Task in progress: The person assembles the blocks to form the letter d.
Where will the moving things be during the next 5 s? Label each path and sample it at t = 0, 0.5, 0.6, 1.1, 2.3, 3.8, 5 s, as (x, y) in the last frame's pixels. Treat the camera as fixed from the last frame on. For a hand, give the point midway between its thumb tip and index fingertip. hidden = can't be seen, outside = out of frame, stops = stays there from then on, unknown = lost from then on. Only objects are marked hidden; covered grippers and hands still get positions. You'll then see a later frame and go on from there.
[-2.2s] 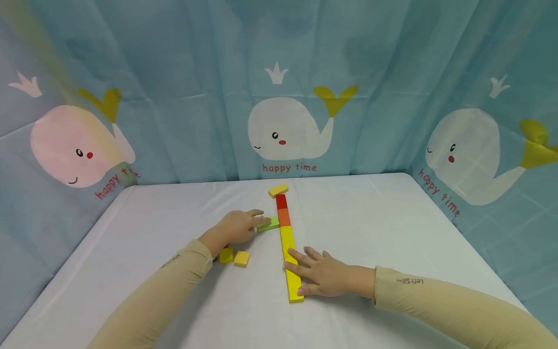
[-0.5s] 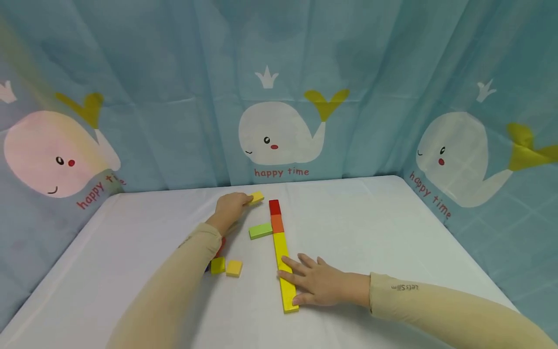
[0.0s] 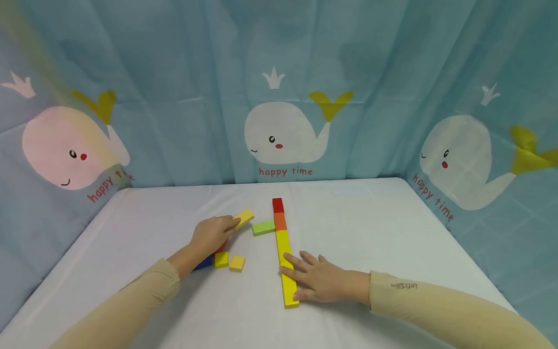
pale yellow rectangular block: (243, 217) (240, 233) (240, 233) (242, 238) stops
blue rectangular block: (204, 263) (204, 263) (204, 263) (204, 263) (204, 263) (179, 257) (199, 265)
small pale yellow square block: (236, 263) (236, 263) (236, 263) (236, 263) (241, 262) (208, 252) (208, 252)
left hand: (229, 227) (224, 244) (224, 244) (228, 250) (234, 270) (171, 262) (192, 272)

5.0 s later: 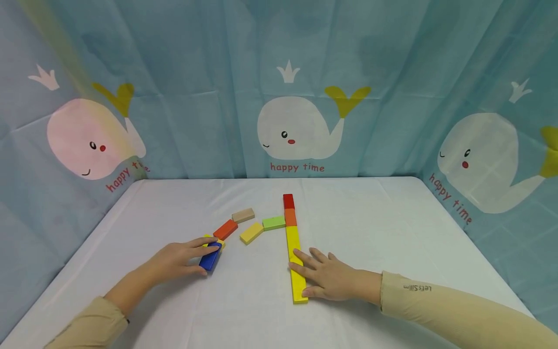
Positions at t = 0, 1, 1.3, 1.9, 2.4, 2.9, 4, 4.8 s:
blue rectangular block: (210, 257) (227, 261) (227, 261) (231, 255) (234, 249) stops
orange-red rectangular block: (226, 230) (226, 230) (226, 230) (226, 230) (226, 230) (226, 230) (225, 226) (212, 242)
left hand: (203, 264) (238, 246) (236, 244) (224, 255) (227, 250) (229, 248) (213, 234) (201, 250)

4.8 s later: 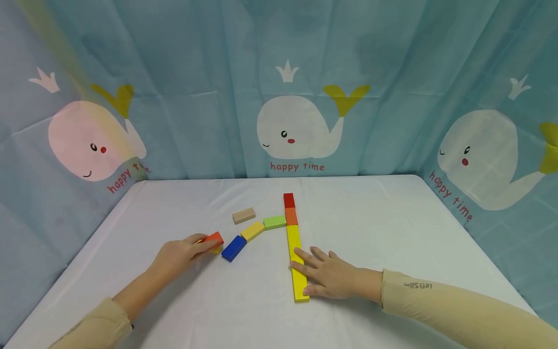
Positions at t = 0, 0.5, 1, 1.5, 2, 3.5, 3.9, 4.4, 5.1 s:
orange-red rectangular block: (213, 241) (211, 264) (214, 277) (218, 276) (221, 275) stops
left hand: (202, 249) (200, 273) (206, 286) (211, 284) (214, 283) (217, 275) stops

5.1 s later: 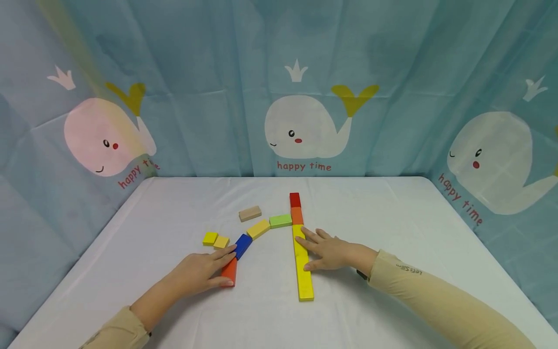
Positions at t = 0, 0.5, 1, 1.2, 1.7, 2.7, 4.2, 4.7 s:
plain wooden block: (250, 213) (250, 213) (250, 213) (250, 213) (250, 213) (252, 213) (241, 229) (244, 242)
left hand: (226, 272) (225, 277) (226, 276) (227, 276) (226, 254) (239, 219) (223, 236) (225, 249)

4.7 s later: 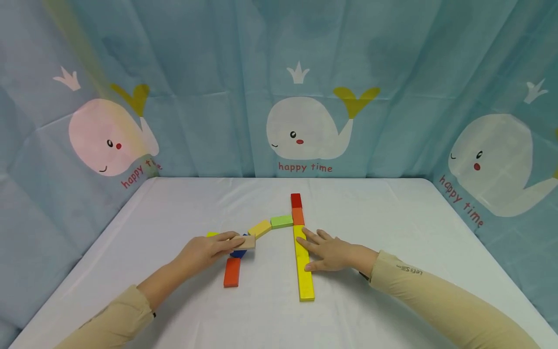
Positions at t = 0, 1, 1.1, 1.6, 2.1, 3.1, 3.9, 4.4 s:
plain wooden block: (245, 242) (253, 296) (253, 296) (253, 294) (257, 295) stops
left hand: (227, 249) (238, 302) (237, 300) (235, 296) (227, 291) (227, 284) (228, 264) (229, 264)

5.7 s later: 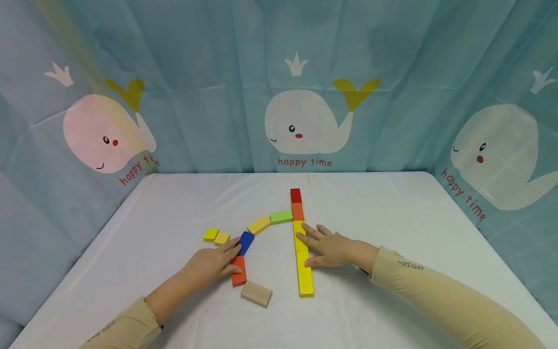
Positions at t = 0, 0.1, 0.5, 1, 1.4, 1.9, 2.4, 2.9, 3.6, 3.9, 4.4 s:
left hand: (231, 262) (231, 262) (233, 263) (232, 265) (233, 265) (232, 266) (234, 267) (247, 283) (248, 298) (249, 299) (247, 293)

